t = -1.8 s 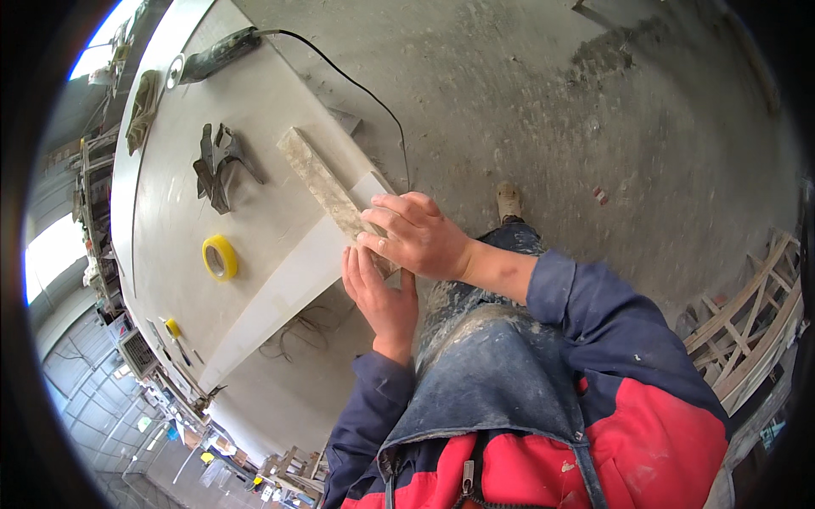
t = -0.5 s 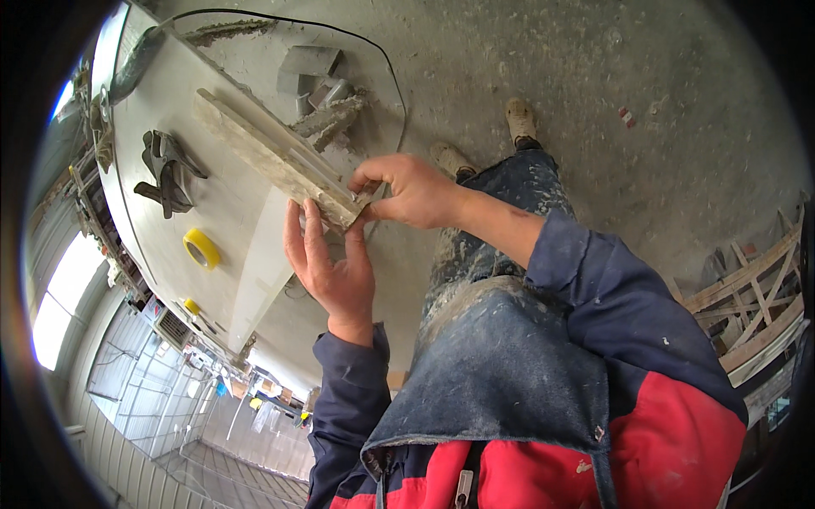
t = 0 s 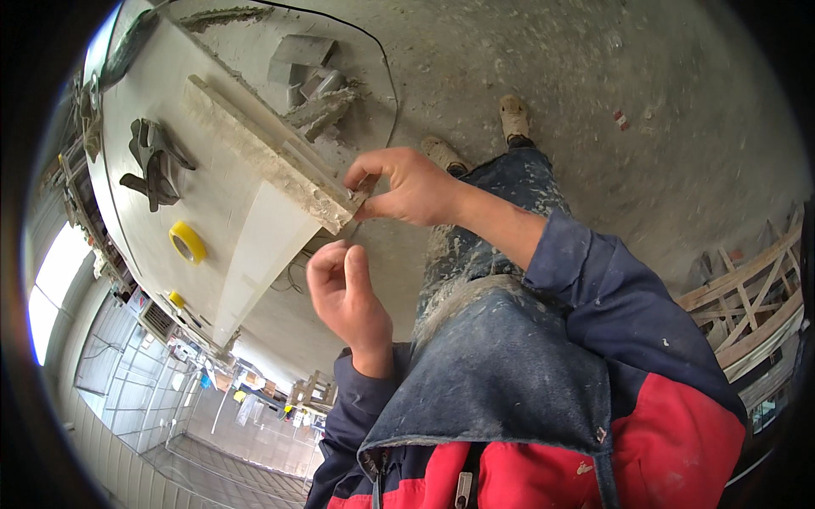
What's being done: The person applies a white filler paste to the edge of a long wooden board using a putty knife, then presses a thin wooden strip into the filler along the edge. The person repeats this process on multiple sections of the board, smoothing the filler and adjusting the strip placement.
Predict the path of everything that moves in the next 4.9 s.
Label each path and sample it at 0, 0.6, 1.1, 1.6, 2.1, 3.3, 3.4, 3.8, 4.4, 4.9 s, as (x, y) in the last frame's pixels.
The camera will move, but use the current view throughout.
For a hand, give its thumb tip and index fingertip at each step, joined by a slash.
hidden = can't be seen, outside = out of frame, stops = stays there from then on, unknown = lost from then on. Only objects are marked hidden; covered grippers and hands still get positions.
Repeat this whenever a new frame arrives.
long mottled beige strip: (270, 154) (250, 163) (279, 122) (263, 145) (272, 151) (287, 138) (279, 142) (259, 176) (259, 176) (252, 160)
metal spring clamp: (163, 143) (163, 143) (162, 140) (179, 145) (444, 169) (395, 164) (397, 164) (386, 201) stops
metal spring clamp: (154, 186) (154, 186) (154, 186) (154, 186) (154, 186) (154, 186) (154, 186) (154, 186) (154, 186) (425, 65)
left hand: (357, 250)/(334, 234) (376, 202)/(367, 177) (410, 165)/(394, 145) (380, 179)/(373, 159) (340, 215)/(331, 197) (336, 220)/(339, 193) (344, 212)/(345, 186) (371, 249)/(368, 219) (384, 348)/(393, 335) (350, 178)/(365, 170)
right hand: (359, 219)/(344, 193) (342, 148)/(337, 124) (175, 177)/(183, 87) (267, 213)/(249, 144) (486, 181)/(461, 128) (432, 166)/(410, 115) (440, 168)/(420, 108) (242, 162)/(168, 161) (176, 129)/(138, 136) (509, 99)/(460, 81)

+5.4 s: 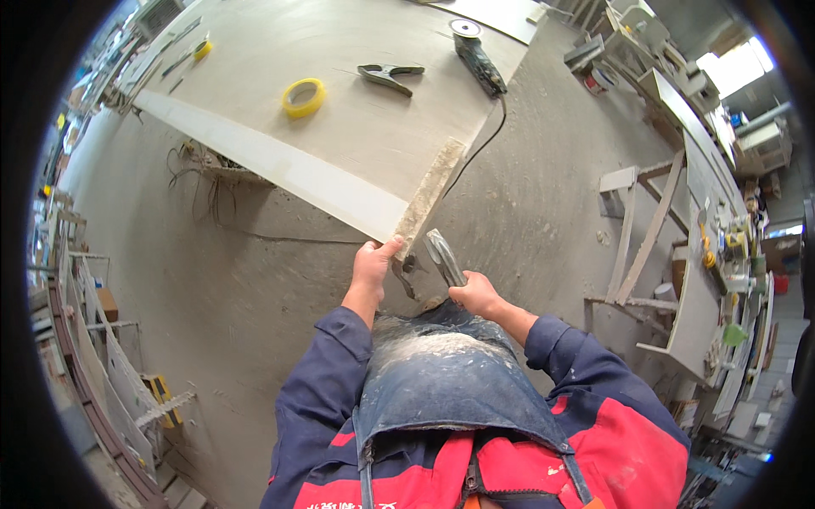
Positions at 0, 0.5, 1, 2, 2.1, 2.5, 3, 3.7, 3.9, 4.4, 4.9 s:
metal spring clamp: (446, 258) (444, 239) (448, 246) (448, 246) (448, 246) (448, 246) (448, 246) (448, 246) (448, 246) hidden hidden
left hand: (400, 236)/(396, 239) (403, 234)/(398, 235) (382, 240)/(378, 247) (314, 303)/(315, 304) (318, 306)/(317, 307) (332, 330)/(329, 328) (322, 357)/(326, 365) (261, 379)/(280, 354) (254, 382)/(270, 362) (273, 372)/(277, 367) (294, 395)/(300, 398)
right hand: (452, 291)/(459, 291) (456, 269)/(465, 267) (410, 298)/(413, 263) (421, 276)/(419, 244) (420, 268)/(417, 228) (428, 274)/(427, 232) (407, 307)/(406, 302) (369, 332)/(360, 327) (369, 313)/(364, 315) (341, 292)/(345, 288) (335, 247)/(345, 248)

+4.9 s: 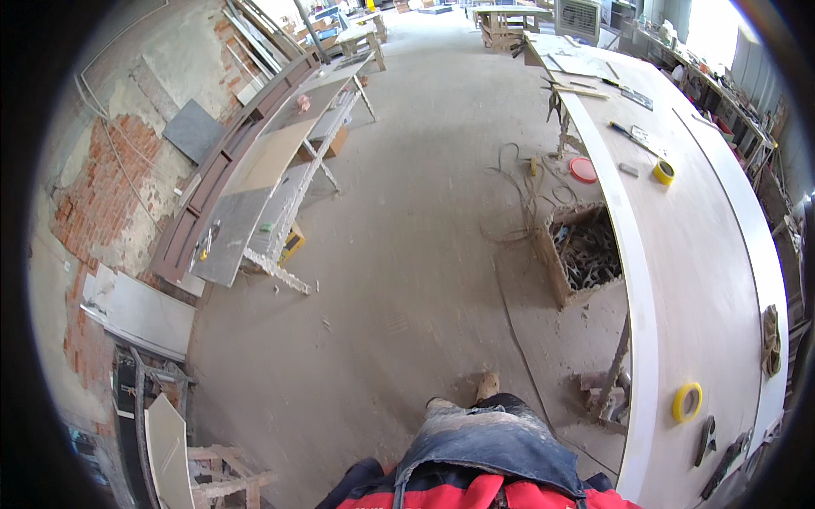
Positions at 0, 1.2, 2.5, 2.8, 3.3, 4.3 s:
left hand: (400, 463)/(398, 464) (386, 317)/(389, 323) (508, 337)/(515, 344) (501, 338)/(507, 345) (446, 334)/(451, 341) (491, 344)/(497, 352)
right hand: (562, 456)/(562, 458) (535, 269)/(536, 276) (438, 172)/(441, 176) (448, 161)/(450, 165) (486, 158)/(487, 163) (485, 155)/(485, 158)

